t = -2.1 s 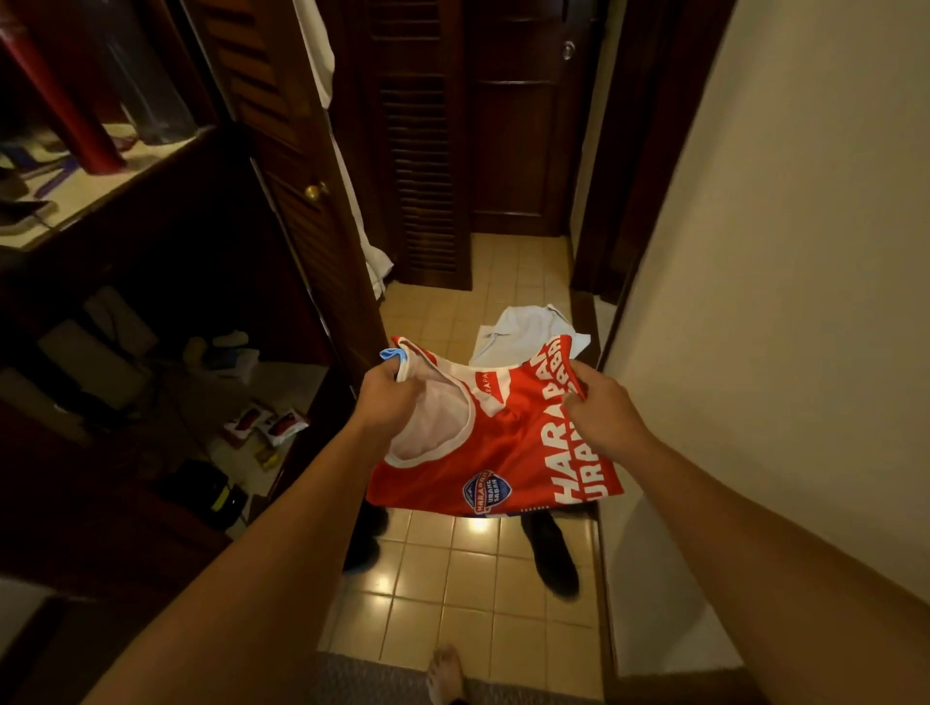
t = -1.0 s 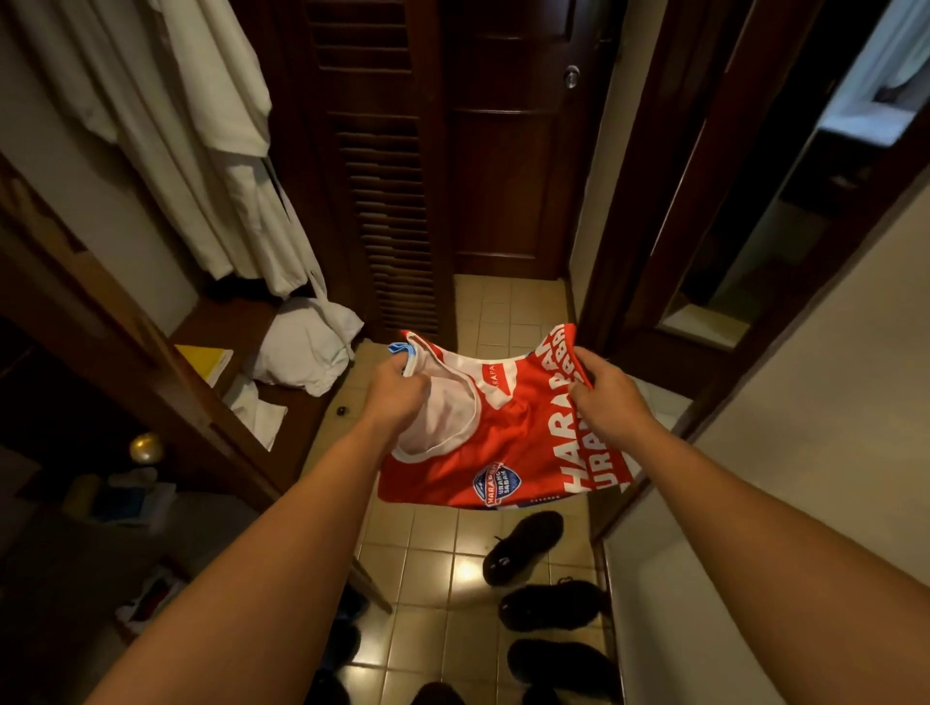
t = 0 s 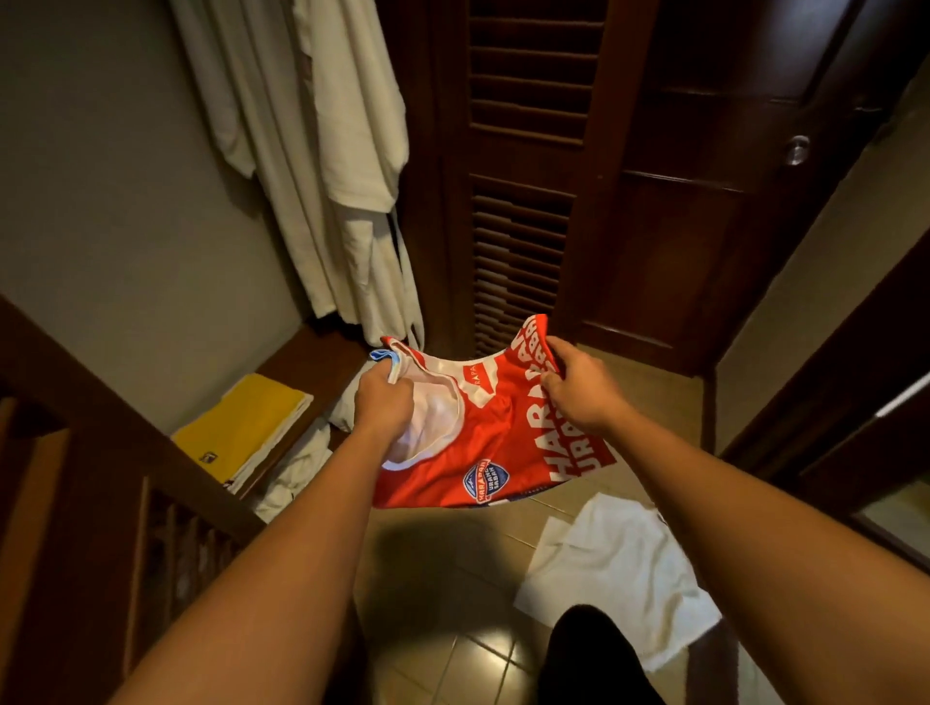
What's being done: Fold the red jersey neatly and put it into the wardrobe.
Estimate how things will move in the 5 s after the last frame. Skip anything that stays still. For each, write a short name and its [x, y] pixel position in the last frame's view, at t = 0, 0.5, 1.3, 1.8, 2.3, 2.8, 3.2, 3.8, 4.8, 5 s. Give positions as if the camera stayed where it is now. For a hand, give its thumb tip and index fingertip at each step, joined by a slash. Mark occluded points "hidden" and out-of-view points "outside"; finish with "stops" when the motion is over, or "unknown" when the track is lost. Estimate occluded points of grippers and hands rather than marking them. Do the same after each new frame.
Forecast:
red jersey with white lettering: [488, 423] [464, 340] [317, 338] [295, 384] [279, 412] [240, 409] [237, 416] stops
left hand: [401, 385]/[406, 365] [386, 334]/[381, 322] [249, 357]/[232, 357] [246, 404]/[241, 395] [222, 435]/[206, 429] [178, 433]/[168, 425] [210, 431]/[189, 434] [240, 427]/[212, 432] [274, 427]/[263, 430] [276, 413]/[268, 418]
right hand: [544, 368]/[547, 337] [488, 291]/[483, 284] [329, 293]/[315, 284] [299, 339]/[290, 335] [289, 366]/[280, 366] [254, 361]/[245, 359] [263, 383]/[266, 376] [250, 405]/[242, 393] [291, 403]/[284, 399] [290, 389]/[287, 389]

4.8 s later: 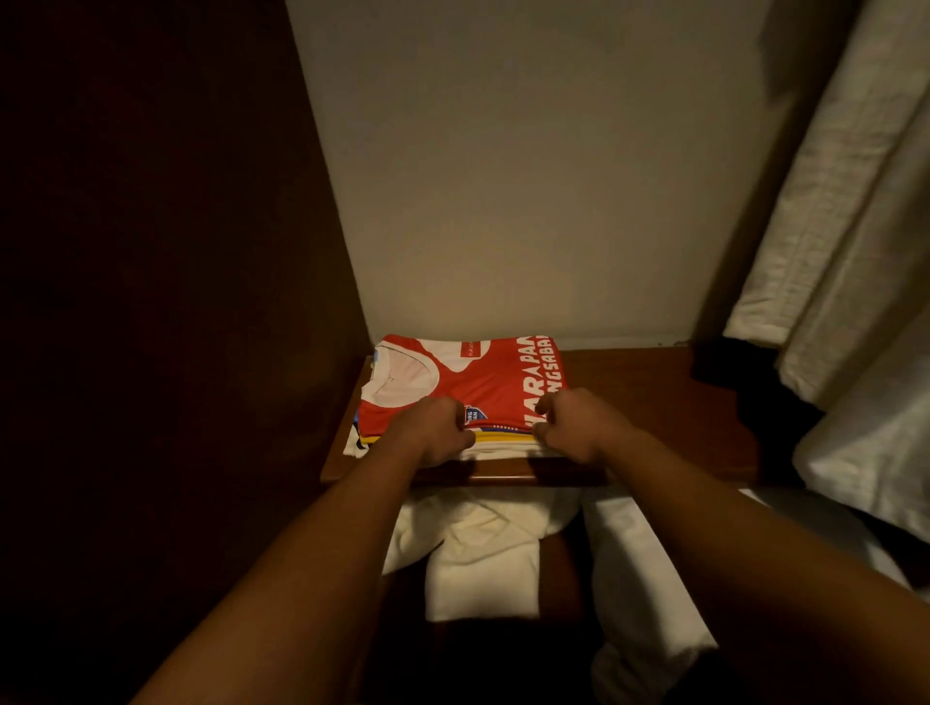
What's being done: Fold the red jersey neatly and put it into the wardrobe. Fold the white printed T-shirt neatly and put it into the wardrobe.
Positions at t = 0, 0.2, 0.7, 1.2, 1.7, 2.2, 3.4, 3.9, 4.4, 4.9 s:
left hand: [474, 436]/[464, 423] [478, 412]/[465, 410] outside/[313, 20] unknown
right hand: [533, 425]/[536, 410] [540, 397]/[542, 392] outside/[557, 87] unknown

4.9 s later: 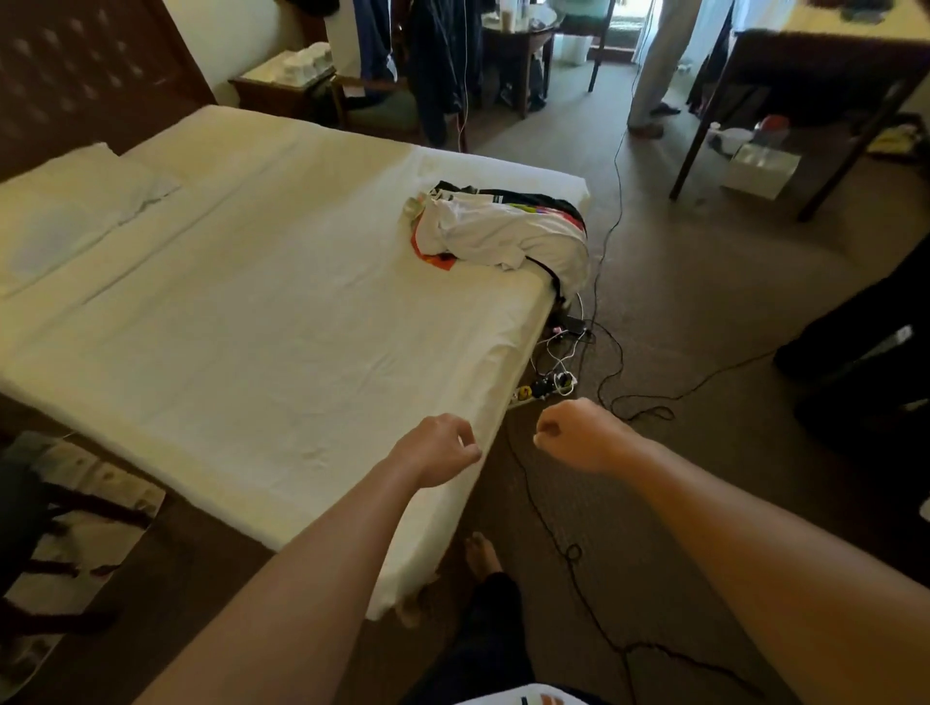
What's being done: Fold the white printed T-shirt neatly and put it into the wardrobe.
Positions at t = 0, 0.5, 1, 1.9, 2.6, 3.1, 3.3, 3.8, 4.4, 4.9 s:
white printed T-shirt: [501, 237] [501, 237] [501, 237] [491, 229] [434, 185] [358, 171] [305, 162] [260, 98] [243, 75] [206, 63]
left hand: [480, 447]/[473, 450] [450, 267]/[445, 273] [439, 205]/[433, 213] [410, 248]/[409, 252] [380, 190]/[361, 187] [270, 99]/[276, 110] [207, 55]/[210, 62] [184, 29]/[148, 29] [150, 25]/[88, 22] outside
right hand: [539, 436]/[541, 444] [499, 245]/[502, 252] [480, 197]/[483, 204] [444, 235]/[449, 242] [365, 155]/[369, 151] [313, 117]/[322, 103] [323, 111]/[323, 110] outside outside [176, 69]/[170, 67]

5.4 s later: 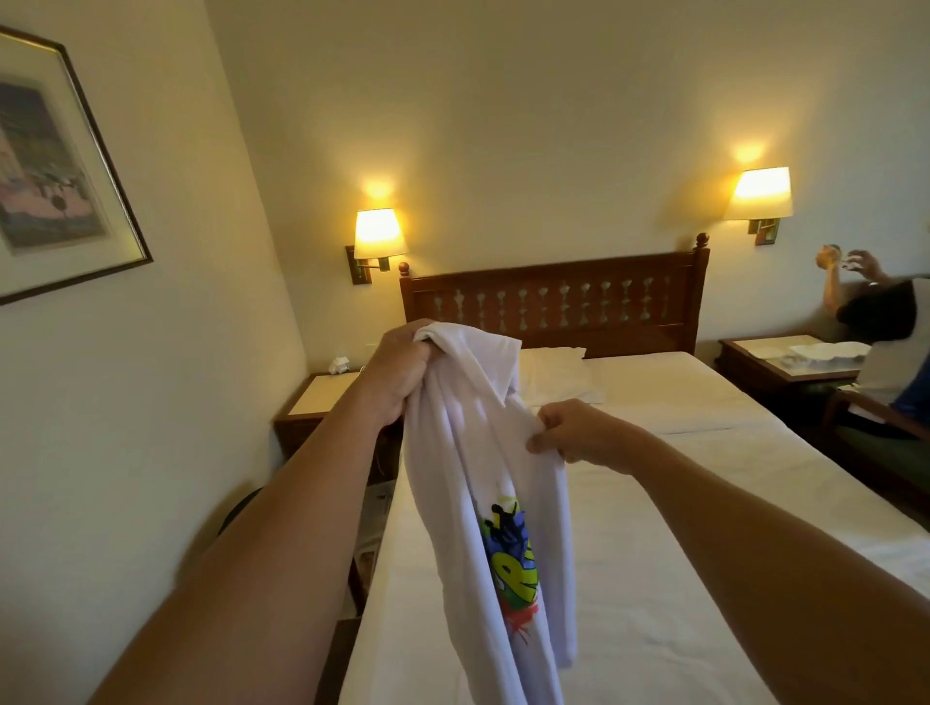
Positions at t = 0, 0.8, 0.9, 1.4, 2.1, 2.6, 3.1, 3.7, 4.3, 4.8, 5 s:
white printed T-shirt: [497, 516] [565, 496] [565, 494] [535, 530] [544, 529] [543, 452] [534, 432] [563, 660] [577, 673] [581, 673] [578, 660]
left hand: [443, 341]/[464, 336] [517, 406]/[518, 401] [508, 394]/[509, 400] [451, 407]/[465, 414] [432, 456]/[432, 464] [436, 366]/[445, 364] [424, 419]/[427, 413] outside outside outside outside
right hand: [531, 451]/[549, 446] [512, 380]/[543, 374] [527, 397]/[555, 385] [639, 439]/[645, 455] [655, 435]/[659, 435] [643, 364]/[643, 369] [651, 411]/[648, 415] outside outside outside outside

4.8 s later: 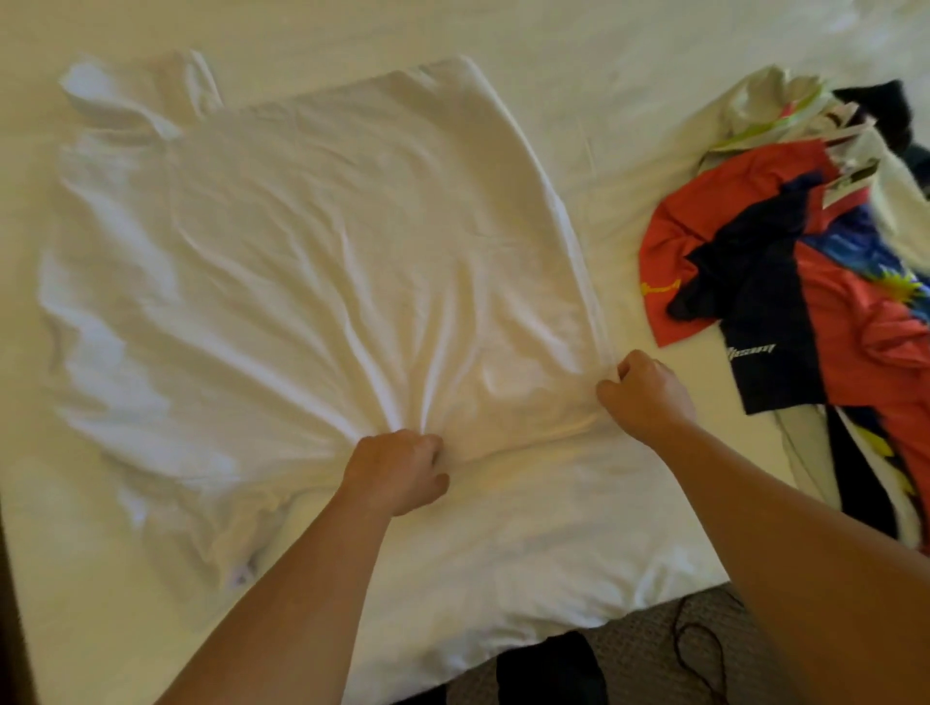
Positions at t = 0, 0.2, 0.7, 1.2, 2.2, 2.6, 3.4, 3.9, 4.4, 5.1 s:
white printed T-shirt: [341, 291] [336, 274] [347, 270] [343, 243] [339, 284] [334, 290] [279, 311] [244, 324] [272, 331] [253, 315]
left hand: [444, 465]/[427, 462] [446, 372]/[426, 364] [449, 253]/[392, 219] [451, 239]/[388, 210] [556, 449]/[547, 412] [556, 448]/[551, 432] [158, 502]/[122, 501] [132, 559]/[149, 558] [180, 616]/[180, 612] [57, 428]/[69, 463]
right hand: [613, 389]/[621, 383] [585, 295]/[592, 279] [479, 109]/[501, 117] [493, 56]/[490, 53] [577, 320]/[580, 320] [610, 392]/[620, 398] [271, 471]/[280, 502] [227, 559]/[242, 539] [269, 577]/[284, 588] [184, 388]/[193, 400]

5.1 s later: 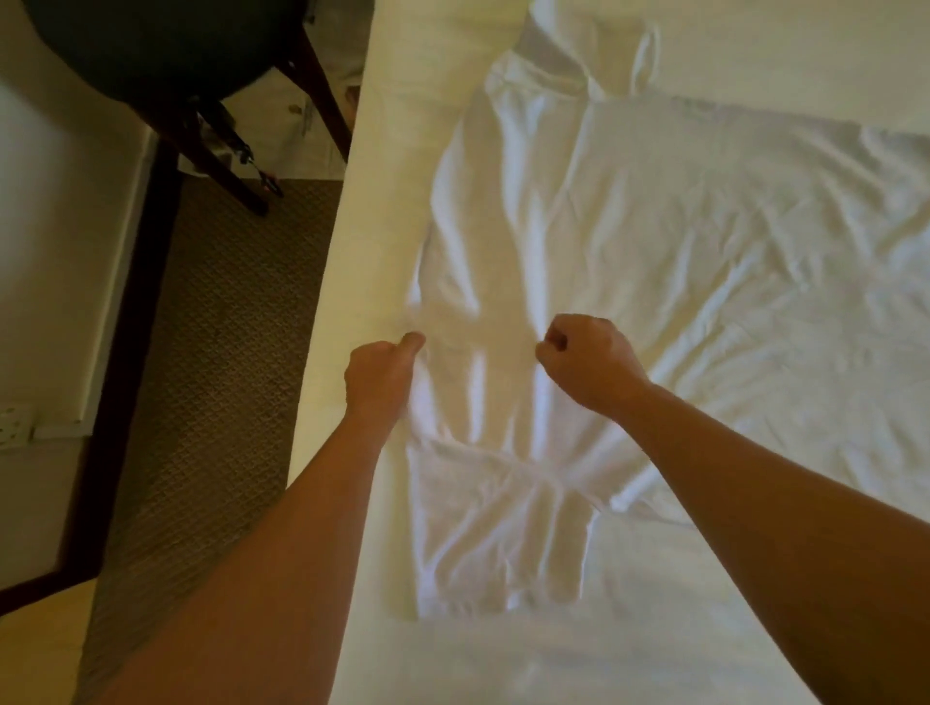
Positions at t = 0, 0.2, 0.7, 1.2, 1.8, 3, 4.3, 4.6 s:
white printed T-shirt: [712, 313] [666, 298] [607, 286] [646, 308] [687, 325] [730, 323] [712, 242] [725, 244]
left hand: [419, 327]/[416, 366] [417, 273]/[410, 307] [409, 294]/[410, 310] [382, 293]/[383, 305] [484, 426]/[462, 388] [577, 472]/[586, 493] [615, 231]/[614, 233] [726, 337]/[701, 286]
right hand: [549, 343]/[557, 360] [499, 252]/[496, 258] [438, 178]/[437, 174] [447, 220]/[443, 193] [649, 477]/[653, 437] outside/[914, 535] outside [841, 347]/[845, 313]

